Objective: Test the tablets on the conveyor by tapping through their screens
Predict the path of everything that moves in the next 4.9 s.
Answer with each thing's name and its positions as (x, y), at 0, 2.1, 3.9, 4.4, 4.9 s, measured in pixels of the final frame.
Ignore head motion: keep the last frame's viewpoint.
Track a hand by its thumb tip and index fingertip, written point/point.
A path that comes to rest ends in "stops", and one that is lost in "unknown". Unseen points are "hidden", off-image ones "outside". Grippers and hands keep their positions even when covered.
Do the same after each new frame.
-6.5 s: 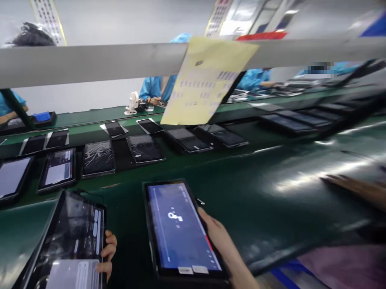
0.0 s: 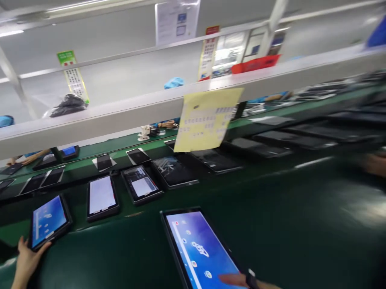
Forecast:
black tablet: (49, 221) (89, 206) stops
black tablet: (103, 197) (103, 197) (103, 197) (103, 197) outside
black tablet: (141, 184) (164, 254) (168, 263) (177, 263) (177, 265)
small black tool with metal tip: hidden (220, 188) (144, 220) (157, 221) (186, 172)
left hand: (49, 237)/(28, 236) (105, 251)/(110, 248) unknown

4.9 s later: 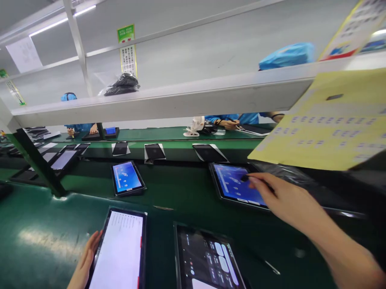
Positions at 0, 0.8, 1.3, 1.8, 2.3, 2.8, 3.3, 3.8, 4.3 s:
black tablet: (119, 251) (129, 252) (130, 255) (132, 268) (129, 264) (128, 254) (140, 261) (142, 267) (140, 259)
small black tool with metal tip: (252, 180) (127, 212) (128, 213) (147, 216) (175, 220) stops
left hand: (90, 247)/(97, 234) (98, 278)/(100, 253) unknown
right hand: (242, 180)/(237, 178) (120, 207)/(124, 211) (119, 209)/(124, 214) (122, 210)/(128, 214) outside/(215, 288) outside outside/(196, 279) outside/(196, 283) unknown

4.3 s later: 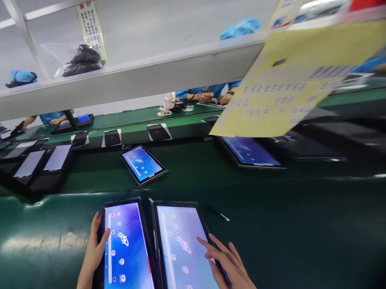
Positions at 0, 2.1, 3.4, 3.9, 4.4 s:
black tablet: (125, 245) (139, 203) hidden hidden (128, 236)
left hand: (107, 227)/(98, 213) (139, 186)/(142, 178) unknown

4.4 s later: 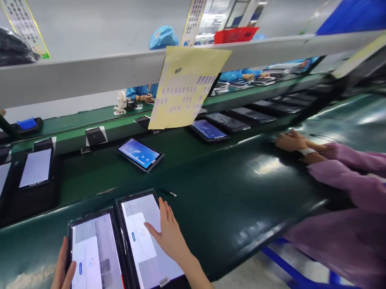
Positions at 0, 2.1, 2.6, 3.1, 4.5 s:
black tablet: (95, 253) hidden hidden (91, 244) (100, 274)
right hand: (148, 222)/(160, 201) (162, 211)/(172, 195) (168, 215)/(169, 211) (172, 227)/(168, 221) (161, 231)/(172, 211)

